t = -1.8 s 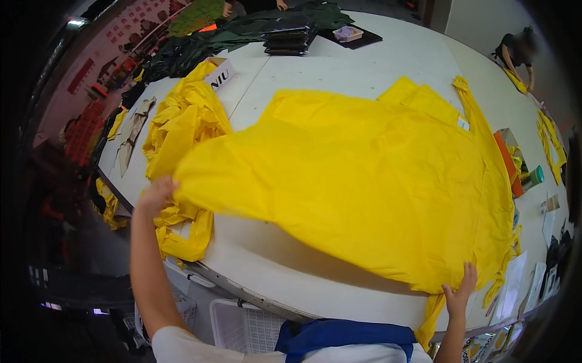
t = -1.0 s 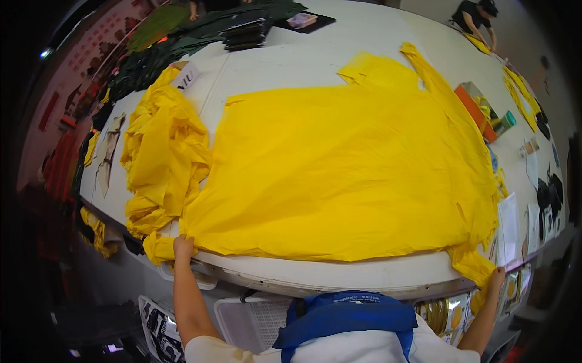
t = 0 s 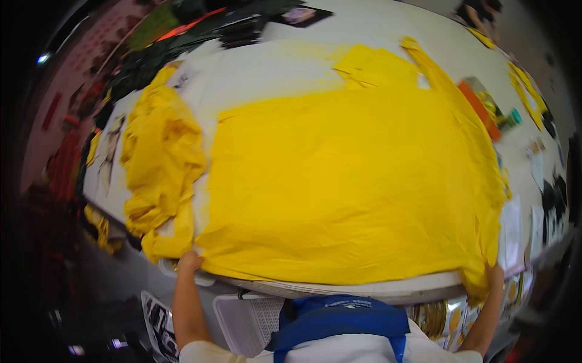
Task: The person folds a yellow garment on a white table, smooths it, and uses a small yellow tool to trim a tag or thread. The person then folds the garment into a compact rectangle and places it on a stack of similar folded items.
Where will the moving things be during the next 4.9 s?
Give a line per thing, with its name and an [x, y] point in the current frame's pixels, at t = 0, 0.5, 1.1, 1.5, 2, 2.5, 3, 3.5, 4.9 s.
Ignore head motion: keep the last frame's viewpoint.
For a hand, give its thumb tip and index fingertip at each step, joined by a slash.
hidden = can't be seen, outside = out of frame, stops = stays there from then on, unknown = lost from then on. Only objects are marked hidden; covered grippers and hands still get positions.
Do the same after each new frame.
yellow long-sleeved garment: [350, 186] [333, 177] [323, 157] [299, 178] [317, 183] [290, 176] [308, 189] [285, 197] [304, 184]
left hand: [203, 259]/[197, 264] [213, 184]/[206, 177] [219, 100]/[208, 94] [189, 225]/[179, 220] [201, 256]/[187, 255] [135, 177]/[127, 161] [198, 255]/[190, 245] [225, 235]/[209, 210] [195, 228]/[194, 227]
right hand: [487, 264]/[493, 266] [471, 220]/[481, 205] [443, 198]/[452, 186] [443, 210]/[453, 198] [399, 264]/[408, 239] [461, 232]/[458, 220] [428, 266]/[419, 253] [290, 282]/[294, 238] [286, 274]/[273, 252]

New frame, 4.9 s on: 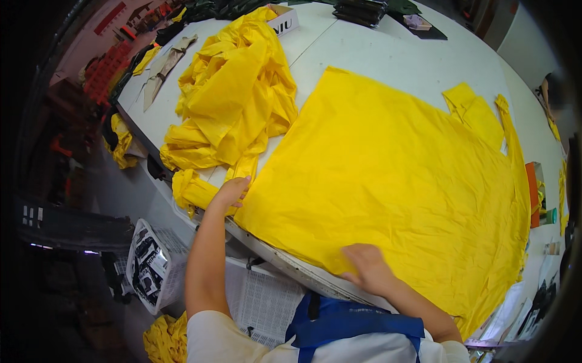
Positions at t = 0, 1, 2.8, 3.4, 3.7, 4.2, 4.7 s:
yellow long-sleeved garment: [387, 191] [403, 183] [430, 226] [463, 240] [458, 236] [435, 232] [434, 226]
left hand: [252, 186]/[248, 184] [221, 145]/[225, 144] [422, 328]/[444, 322] [432, 308]/[432, 298] [421, 310]/[421, 301] [349, 262]/[326, 253] [411, 257]/[410, 247]
right hand: [347, 276]/[346, 250] [475, 295]/[478, 285] [427, 346]/[425, 335] [479, 304]/[486, 292] [496, 281]/[496, 279] [451, 302]/[460, 285] [437, 250]/[445, 234]

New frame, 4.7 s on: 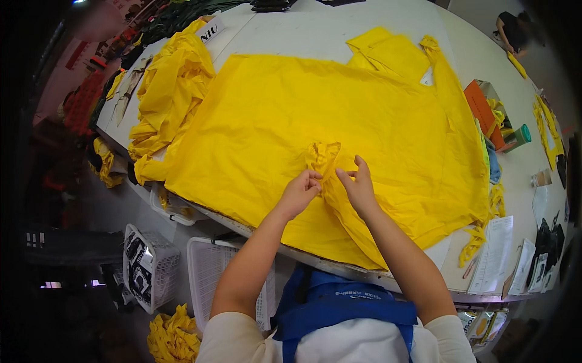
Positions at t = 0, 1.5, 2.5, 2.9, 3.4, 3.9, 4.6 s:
yellow long-sleeved garment: [332, 150] [346, 152] [330, 155] [321, 152] [317, 150] [321, 153] [314, 151]
left hand: [316, 185]/[314, 176] [351, 206]/[366, 196] [252, 192]/[258, 184] [249, 200]/[245, 202] [245, 202]/[247, 197] [243, 186]/[238, 171] [189, 190]/[179, 193]
right hand: [338, 172]/[354, 158] [411, 211]/[394, 201] [350, 260]/[362, 231] [351, 265]/[360, 238] [382, 234]/[393, 215] [415, 208]/[433, 200] [409, 275]/[411, 261]

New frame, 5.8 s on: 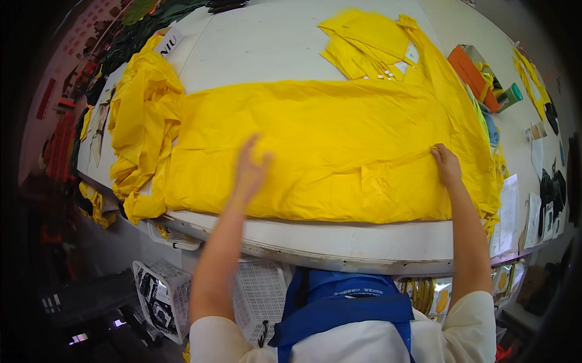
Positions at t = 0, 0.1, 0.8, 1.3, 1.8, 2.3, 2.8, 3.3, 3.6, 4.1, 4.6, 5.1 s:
yellow long-sleeved garment: [327, 150] [335, 149] [378, 166] [380, 175] [389, 156] [390, 165] [412, 182] [414, 184] [398, 173] [387, 172] stops
small yellow thread snips: hidden hidden hidden hidden hidden hidden hidden hidden hidden hidden [505, 259] [489, 138]
left hand: [264, 155]/[254, 138] [318, 180]/[315, 155] [334, 205]/[334, 182] [345, 179]/[342, 155] [441, 151]/[445, 132] [431, 192]/[437, 183] [413, 131]/[409, 120] [410, 127]/[408, 123] [411, 124]/[410, 118] [414, 119]/[412, 116] stops
right hand: [434, 153]/[436, 148] [432, 155]/[435, 148] [484, 228]/[483, 224] [462, 158]/[464, 148] [464, 61]/[457, 60] [441, 169]/[440, 147] [505, 205]/[506, 203] [486, 250]/[488, 248] [486, 256]/[489, 253] [486, 250]/[489, 249] [507, 264]/[505, 262] [492, 149]/[492, 138]

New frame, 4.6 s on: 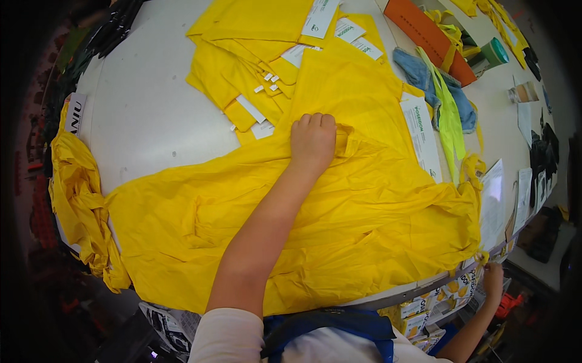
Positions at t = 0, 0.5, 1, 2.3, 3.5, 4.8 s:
yellow long-sleeved garment: [296, 227] [297, 224] [297, 220] [323, 223] [230, 249] [290, 263]
small yellow thread snips: [486, 266] [460, 152] [352, 122] [419, 115] stops
left hand: [333, 129]/[330, 127] [331, 130]/[329, 128] [333, 133]/[332, 130] [349, 127]/[343, 116] [247, 265]/[220, 250] [275, 272]/[269, 248]
right hand: [488, 270]/[487, 267] [465, 165]/[466, 147] [363, 125]/[362, 125] [453, 201]/[454, 188] [252, 244]/[249, 221] [389, 196]/[383, 190]

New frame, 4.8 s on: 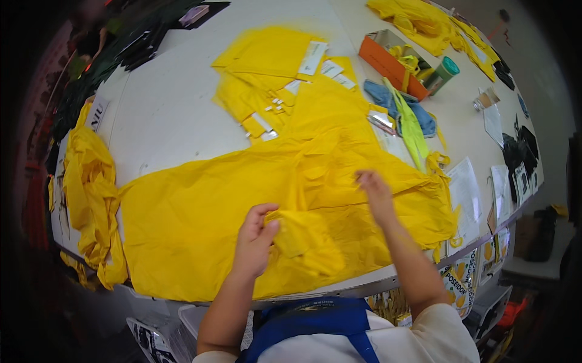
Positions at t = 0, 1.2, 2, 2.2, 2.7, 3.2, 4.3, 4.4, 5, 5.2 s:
yellow long-sleeved garment: [291, 218] [279, 230] [283, 229] stops
small yellow thread snips: [382, 123] [368, 250] [378, 239] [376, 242] [374, 237] [373, 239] [376, 243] [376, 243] [405, 247] [396, 222]
left hand: [279, 224]/[275, 206] [277, 193]/[279, 189] [279, 192]/[283, 188] [280, 191]/[284, 187] [281, 192]/[284, 187] [282, 195]/[287, 191] [282, 198]/[287, 194] [283, 198]/[286, 194] [286, 198]/[287, 194] [301, 214]/[304, 209]
right hand: [363, 178]/[359, 176] [381, 256]/[386, 240] [388, 246]/[393, 230] [389, 247]/[392, 231] [387, 242]/[390, 227] [382, 246]/[385, 231] [380, 250]/[386, 234] [380, 250]/[386, 234] [401, 251]/[399, 233] [380, 229]/[388, 203]

